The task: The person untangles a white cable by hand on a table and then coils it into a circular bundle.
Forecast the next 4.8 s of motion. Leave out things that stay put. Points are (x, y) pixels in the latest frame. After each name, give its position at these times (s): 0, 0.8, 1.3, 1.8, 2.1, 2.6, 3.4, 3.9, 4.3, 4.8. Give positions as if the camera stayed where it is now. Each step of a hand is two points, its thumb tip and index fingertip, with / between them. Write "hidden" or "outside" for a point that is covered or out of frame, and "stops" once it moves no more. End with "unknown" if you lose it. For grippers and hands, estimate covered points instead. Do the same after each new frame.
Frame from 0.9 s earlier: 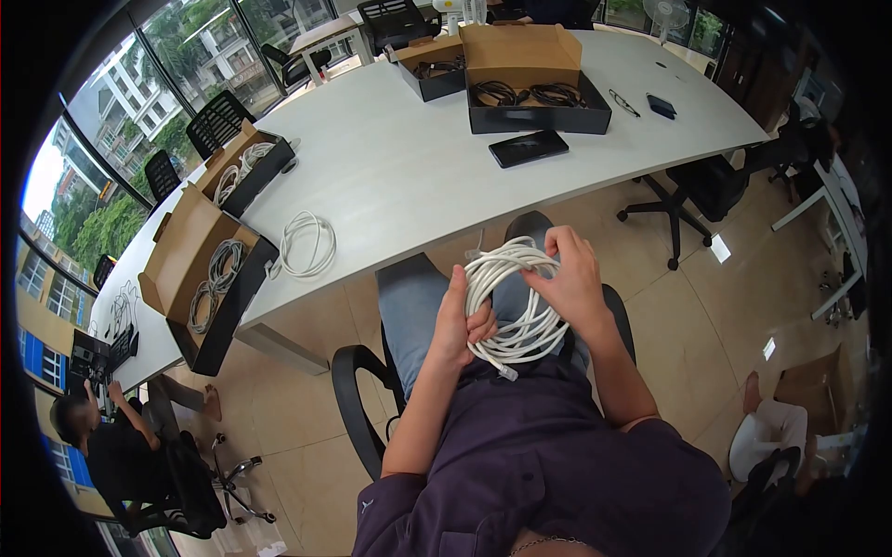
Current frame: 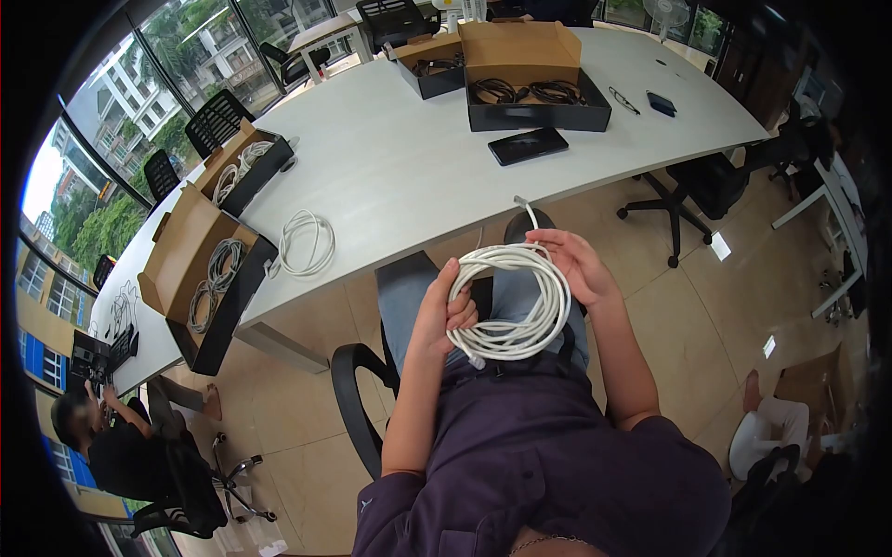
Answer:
coiled white cable: (509, 302) (487, 286) (506, 293) (501, 279) (510, 270) (488, 279) (504, 272) (501, 277) (530, 256) (514, 260)
left hand: (453, 262)/(465, 291) (431, 252)/(444, 273) (480, 267)/(486, 274) (490, 286)/(479, 255) (499, 296)/(482, 254) (460, 273)/(456, 274) (491, 305)/(476, 277) (473, 292)/(465, 281) (492, 285)/(490, 284) (485, 286)/(491, 302)
right hand: (554, 243)/(530, 236) (543, 256)/(524, 238) (525, 277)/(517, 236) (521, 254)/(519, 251) (538, 242)/(536, 240) (512, 265)/(516, 264) (532, 251)/(531, 247) (532, 254)/(529, 248) (561, 227)/(559, 227) (544, 242)/(553, 230)

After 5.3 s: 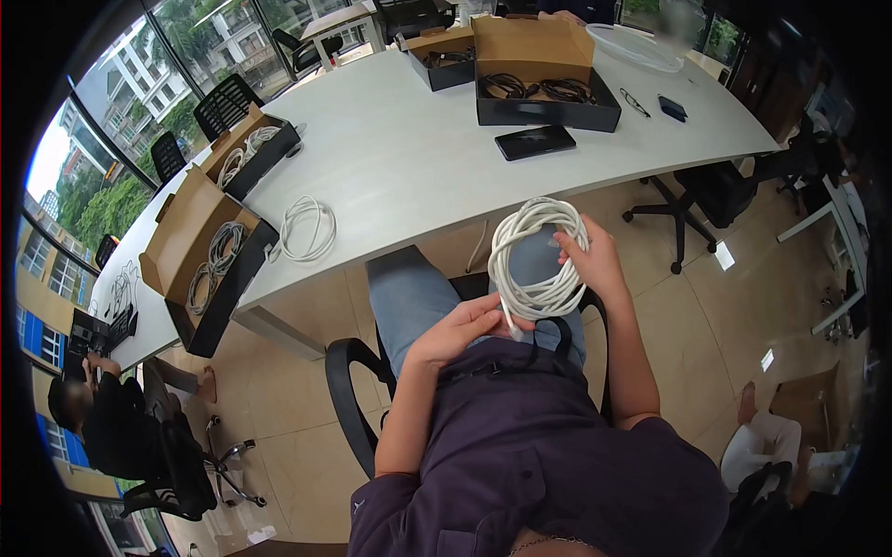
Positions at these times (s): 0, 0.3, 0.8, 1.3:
coiled white cable: (538, 260) (526, 286) (478, 296) (448, 271)
left hand: (504, 310)/(525, 307) (515, 343)/(514, 328) (505, 346)/(503, 310) (407, 277)/(418, 281)
right hand: (557, 236)/(563, 233) (526, 255)/(528, 249) (471, 267)/(475, 264) (486, 254)/(490, 256)

